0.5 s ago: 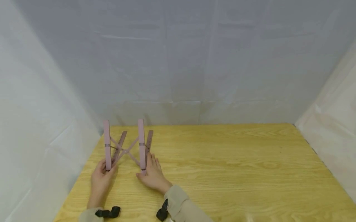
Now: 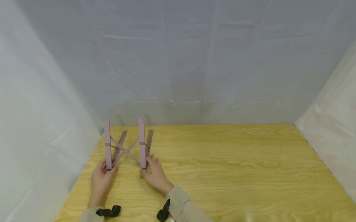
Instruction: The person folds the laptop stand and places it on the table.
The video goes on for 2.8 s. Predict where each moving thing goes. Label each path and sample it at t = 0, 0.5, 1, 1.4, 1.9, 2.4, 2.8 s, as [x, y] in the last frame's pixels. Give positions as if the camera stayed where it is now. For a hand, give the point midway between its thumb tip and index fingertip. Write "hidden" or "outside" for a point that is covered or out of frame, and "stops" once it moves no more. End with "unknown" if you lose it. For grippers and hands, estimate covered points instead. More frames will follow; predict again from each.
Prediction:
pink folding laptop stand: [126, 151] [126, 151] [127, 151] [129, 152] [130, 153] [134, 153] [137, 153]
left hand: [113, 159] [112, 159] [111, 160] [112, 161] [114, 162] [117, 162] [120, 162]
right hand: [140, 160] [141, 161] [141, 161] [143, 162] [144, 162] [149, 162] [153, 162]

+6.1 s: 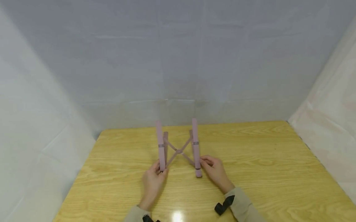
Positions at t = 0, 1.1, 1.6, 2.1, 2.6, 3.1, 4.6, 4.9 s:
pink folding laptop stand: [179, 152] [189, 151] [191, 151] stops
left hand: [162, 162] [171, 161] [173, 162] [172, 163] [173, 163] [171, 162] [168, 146] [168, 148]
right hand: [194, 159] [204, 156] [205, 155] [204, 155] [204, 156] [206, 153] [204, 143] [204, 144]

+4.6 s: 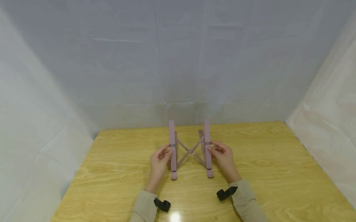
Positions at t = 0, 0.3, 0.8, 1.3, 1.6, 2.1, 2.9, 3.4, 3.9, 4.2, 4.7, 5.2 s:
left hand: [167, 147] [167, 149] [167, 149] [167, 148] [167, 148] [167, 149] [167, 149] [171, 150] [172, 150] [174, 150] [176, 150] [179, 150]
right hand: [203, 144] [203, 144] [204, 144] [204, 145] [204, 145] [204, 145] [204, 145] [198, 147] [198, 147] [197, 147] stops

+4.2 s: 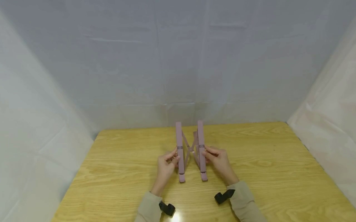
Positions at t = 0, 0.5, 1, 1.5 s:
left hand: [175, 151] [177, 151] [180, 151] [182, 151]

